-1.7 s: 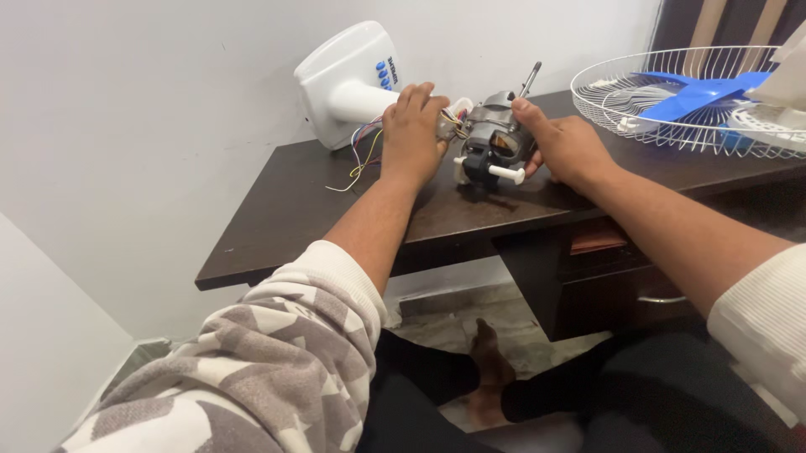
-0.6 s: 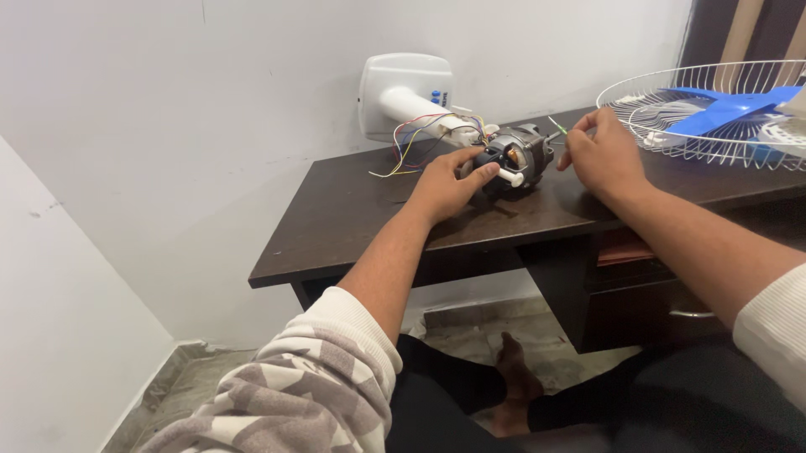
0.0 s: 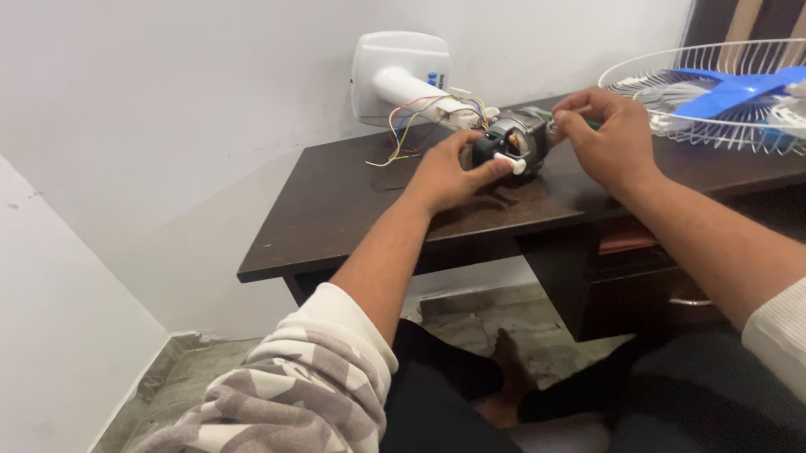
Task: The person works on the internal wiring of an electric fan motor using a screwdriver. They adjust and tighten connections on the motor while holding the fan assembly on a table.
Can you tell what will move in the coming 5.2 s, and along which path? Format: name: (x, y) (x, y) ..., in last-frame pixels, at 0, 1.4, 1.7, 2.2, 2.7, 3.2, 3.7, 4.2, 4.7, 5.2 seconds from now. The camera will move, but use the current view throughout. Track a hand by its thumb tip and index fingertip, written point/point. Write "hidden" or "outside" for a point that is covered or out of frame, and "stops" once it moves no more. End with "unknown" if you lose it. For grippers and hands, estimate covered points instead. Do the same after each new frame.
fan motor assembly with white stand: (458, 116) (453, 114) (453, 115) (455, 114) (453, 116) (450, 115) (419, 120) stops
green screwdriver: (579, 122) (537, 135) (544, 137) (547, 135) (544, 146) (539, 151) (512, 141) stops
left hand: (508, 170)/(477, 139) (501, 166)/(479, 139) (500, 164)/(478, 135) (502, 164)/(478, 135) (505, 165)/(479, 141) (504, 162)/(471, 139) (489, 165)/(447, 143) (480, 160)/(450, 137) stops
right hand: (559, 115)/(555, 114) (537, 127)/(540, 142) (545, 124)/(549, 139) (548, 121)/(551, 136) (541, 134)/(545, 152) (533, 158)/(530, 144) (512, 134)/(514, 146) (517, 127)/(519, 139) (516, 132)/(523, 145) (517, 133)/(524, 144)

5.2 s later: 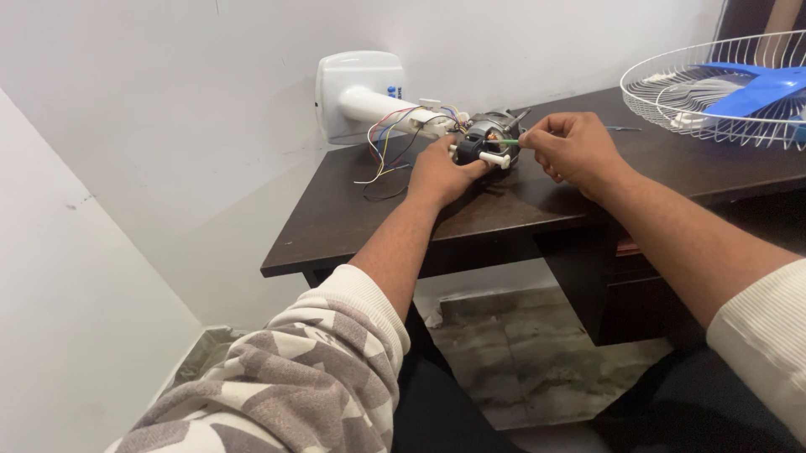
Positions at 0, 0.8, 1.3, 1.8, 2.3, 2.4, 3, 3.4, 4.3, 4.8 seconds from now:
left hand: (488, 167)/(461, 147) (487, 169)/(467, 157) (485, 167)/(471, 156) (485, 167)/(474, 158) (485, 167)/(473, 155) (486, 166)/(475, 152) (485, 169)/(471, 162) stops

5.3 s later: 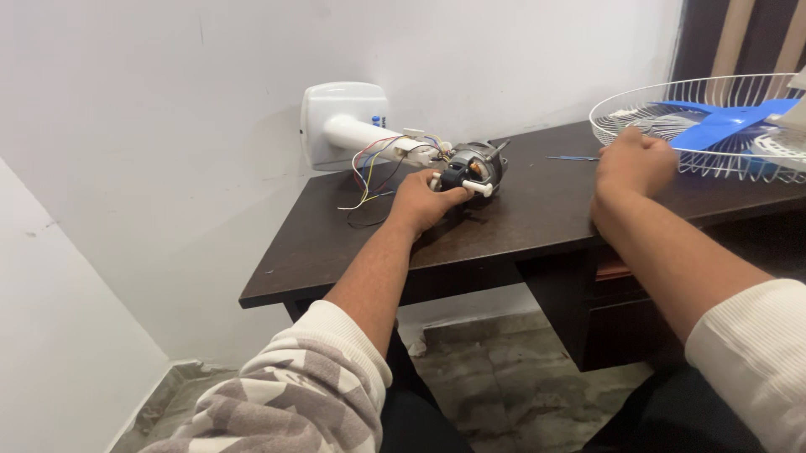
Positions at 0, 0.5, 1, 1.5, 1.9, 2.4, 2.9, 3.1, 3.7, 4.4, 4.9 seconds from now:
green screwdriver: (576, 149) (644, 128) (500, 174) stops
left hand: (468, 194)/(453, 187) (466, 191)/(453, 185) (467, 194)/(439, 167) (465, 194)/(451, 186) (465, 195)/(452, 187) (466, 195)/(450, 187) (466, 195)/(451, 188) (465, 196)/(450, 187) (465, 193)/(453, 189) (464, 192)/(452, 187) (462, 187)/(457, 175)
right hand: (631, 135)/(623, 142) (647, 134)/(640, 140) (500, 176)/(500, 172) (502, 169)/(502, 175) (502, 168)/(503, 178) (495, 177)/(499, 173) (492, 171)/(500, 171) (492, 181)/(498, 173) (493, 175)/(499, 171) (488, 177)/(495, 169) (492, 172)/(501, 173)

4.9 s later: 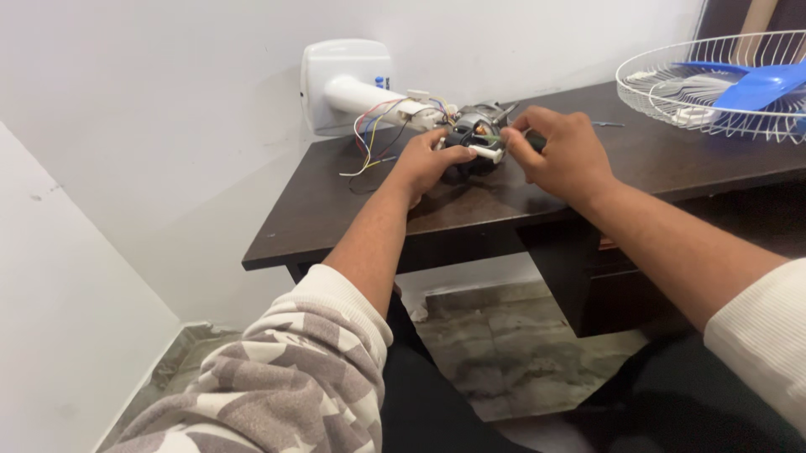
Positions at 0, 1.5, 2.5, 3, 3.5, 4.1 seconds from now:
left hand: (471, 153)/(466, 140) (469, 146)/(449, 134) (472, 146)/(452, 135) (471, 147)/(464, 140) (468, 147)/(455, 137) (469, 147)/(457, 139)

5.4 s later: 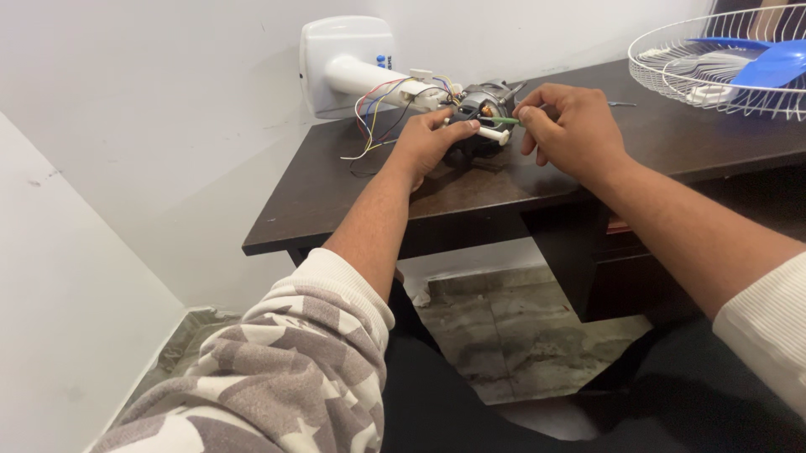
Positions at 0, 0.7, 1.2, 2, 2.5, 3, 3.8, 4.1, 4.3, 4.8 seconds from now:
left hand: (475, 127)/(455, 117) (473, 129)/(462, 122) (472, 129)/(467, 131) stops

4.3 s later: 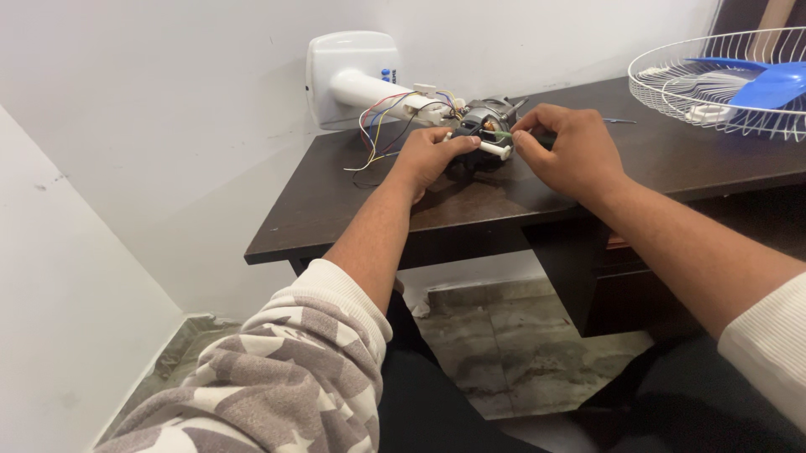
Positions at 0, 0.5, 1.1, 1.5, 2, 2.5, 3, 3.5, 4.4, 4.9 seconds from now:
green screwdriver: (514, 135) (515, 135) (516, 134) (516, 133) (513, 133) (516, 134) (517, 140) (520, 134) (536, 119) (526, 149)
right hand: (519, 135)/(521, 131) (516, 135)/(519, 133) (512, 142)/(507, 125) (511, 135)/(520, 128) (510, 134)/(519, 130) (513, 127)/(523, 141) (523, 134)/(523, 133) (529, 128)/(523, 128) (544, 119)/(536, 115) (532, 155)/(543, 147)

